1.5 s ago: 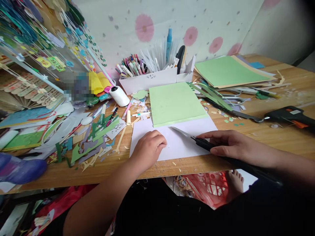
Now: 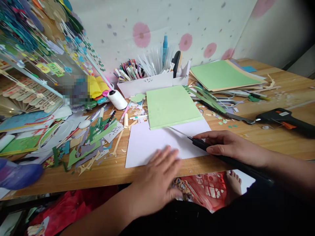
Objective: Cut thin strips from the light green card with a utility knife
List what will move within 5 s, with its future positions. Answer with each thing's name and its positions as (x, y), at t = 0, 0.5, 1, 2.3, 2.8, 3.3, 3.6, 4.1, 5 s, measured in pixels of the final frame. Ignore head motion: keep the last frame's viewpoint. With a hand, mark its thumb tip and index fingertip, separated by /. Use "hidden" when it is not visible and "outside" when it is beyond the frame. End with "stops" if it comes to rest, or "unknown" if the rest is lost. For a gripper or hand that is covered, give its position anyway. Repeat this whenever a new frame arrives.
black utility knife: (211, 148) (218, 135) (224, 124) (229, 156) (234, 162) (233, 163) (234, 164) (228, 167) (215, 169)
light green card sheet: (171, 106) (170, 105) (157, 119) (164, 126) stops
left hand: (185, 194)/(185, 165) (161, 129)/(163, 125) (150, 144)/(160, 138) (176, 152)/(191, 151) (178, 154)/(193, 153) stops

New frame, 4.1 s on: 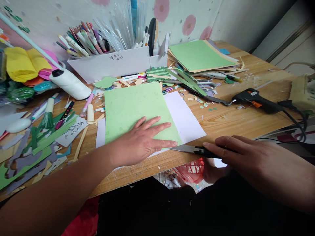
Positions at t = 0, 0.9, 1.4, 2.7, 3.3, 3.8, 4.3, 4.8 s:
black utility knife: (211, 153) (198, 156) (197, 153) (196, 152) (183, 157) (173, 161) (161, 166) (144, 173)
right hand: (236, 160)/(203, 147) (222, 161)/(190, 150) (219, 157)/(192, 146) (219, 156)/(189, 147) (209, 160)/(178, 152) (202, 165)/(170, 155) (187, 172)/(162, 164) (171, 179)/(150, 170)

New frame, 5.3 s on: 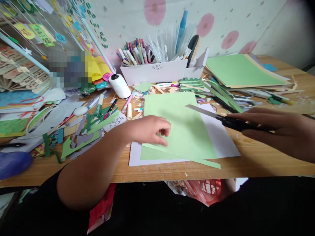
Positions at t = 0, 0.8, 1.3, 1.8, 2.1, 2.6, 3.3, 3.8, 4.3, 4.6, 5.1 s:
black utility knife: (234, 123) (206, 122) stops
light green card sheet: (176, 126) (174, 125) (174, 125) (173, 122) (173, 122) (173, 121) (174, 117) (173, 118) (174, 117) (175, 120) (175, 120)
thin light green card strip: (180, 155) (186, 130) hidden hidden hidden hidden hidden hidden hidden hidden hidden
left hand: (165, 144)/(165, 138) (167, 131)/(163, 133) (166, 117)/(166, 114) (178, 165)/(176, 153) (185, 164)/(181, 149) (186, 154)/(182, 156) (183, 148)/(192, 154) (181, 148)/(193, 154) (180, 148)/(194, 155) (178, 147)/(193, 155) (182, 150)/(187, 156)
right hand: (241, 128)/(226, 115) (205, 139)/(198, 136) (213, 114)/(211, 120) (210, 146)/(210, 147) (204, 160)/(200, 152) (208, 150)/(209, 154) (204, 144)/(212, 150) (204, 144)/(205, 144) (219, 156)/(204, 149) (232, 153)/(215, 145) (205, 162)/(194, 157)

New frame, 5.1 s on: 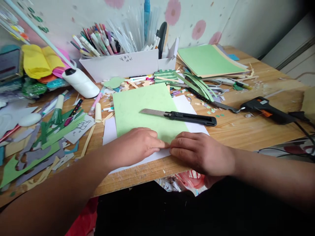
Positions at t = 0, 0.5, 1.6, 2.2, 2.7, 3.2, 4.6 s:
left hand: (158, 148)/(164, 153) (136, 153)/(140, 153) (114, 161)/(133, 156) (175, 195)/(159, 151) (134, 189)/(130, 162) (130, 185)/(130, 162) (124, 182)/(121, 162)
right hand: (179, 158)/(170, 154) (172, 156)/(161, 152) (171, 172)/(155, 150) (171, 173)/(161, 154) (173, 171)/(158, 150) (201, 156)/(188, 141) (188, 157)/(177, 147)

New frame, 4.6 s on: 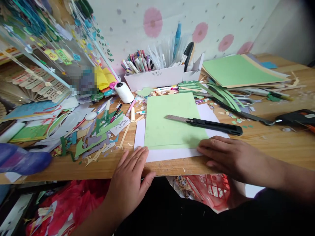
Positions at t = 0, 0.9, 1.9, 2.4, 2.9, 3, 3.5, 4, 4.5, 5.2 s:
black utility knife: (203, 124) (265, 160) (261, 158) (258, 159) (256, 160) (256, 160) (255, 161) (245, 161) (233, 160) (215, 162)
left hand: (152, 169)/(150, 152) (191, 147)/(198, 155) (182, 141)/(204, 147) (188, 143)/(204, 145) (190, 143)/(205, 145) (189, 143)/(204, 145) (188, 144)/(205, 145) stops
right hand: (211, 159)/(199, 148) outside/(283, 158) (302, 175)/(268, 153) (299, 175)/(266, 156) (295, 178)/(263, 158) (295, 177)/(263, 158) (294, 176)/(262, 158) (286, 178)/(251, 159) (276, 176)/(240, 158) (251, 177)/(219, 159)

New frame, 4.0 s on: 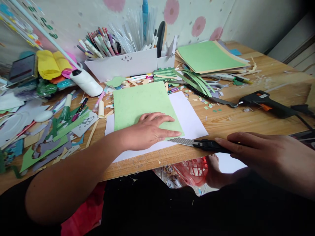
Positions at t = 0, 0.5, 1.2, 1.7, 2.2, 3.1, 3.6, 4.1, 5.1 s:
black utility knife: (212, 146) (201, 147) (186, 150) (173, 153) (159, 156) (179, 130) (189, 118) (194, 122) (194, 122)
light green card sheet: (145, 111) (145, 111) (145, 111) (145, 111) (145, 111) (145, 111) (145, 111) (145, 111) (136, 115)
thin light green card strip: hidden hidden hidden hidden hidden (147, 128) (125, 132) (158, 93) (188, 82)
left hand: (165, 136)/(179, 136) (163, 137)/(179, 136) (164, 138)/(180, 137) (165, 138)/(180, 137) (163, 138)/(180, 137) (159, 124)/(162, 127) (136, 109)/(136, 109) (153, 78)/(151, 74) (146, 149)/(148, 138)
right hand: (242, 155)/(217, 143) (235, 155)/(207, 144) (216, 159)/(189, 148) (203, 161)/(177, 150) (189, 162)/(166, 157) unknown

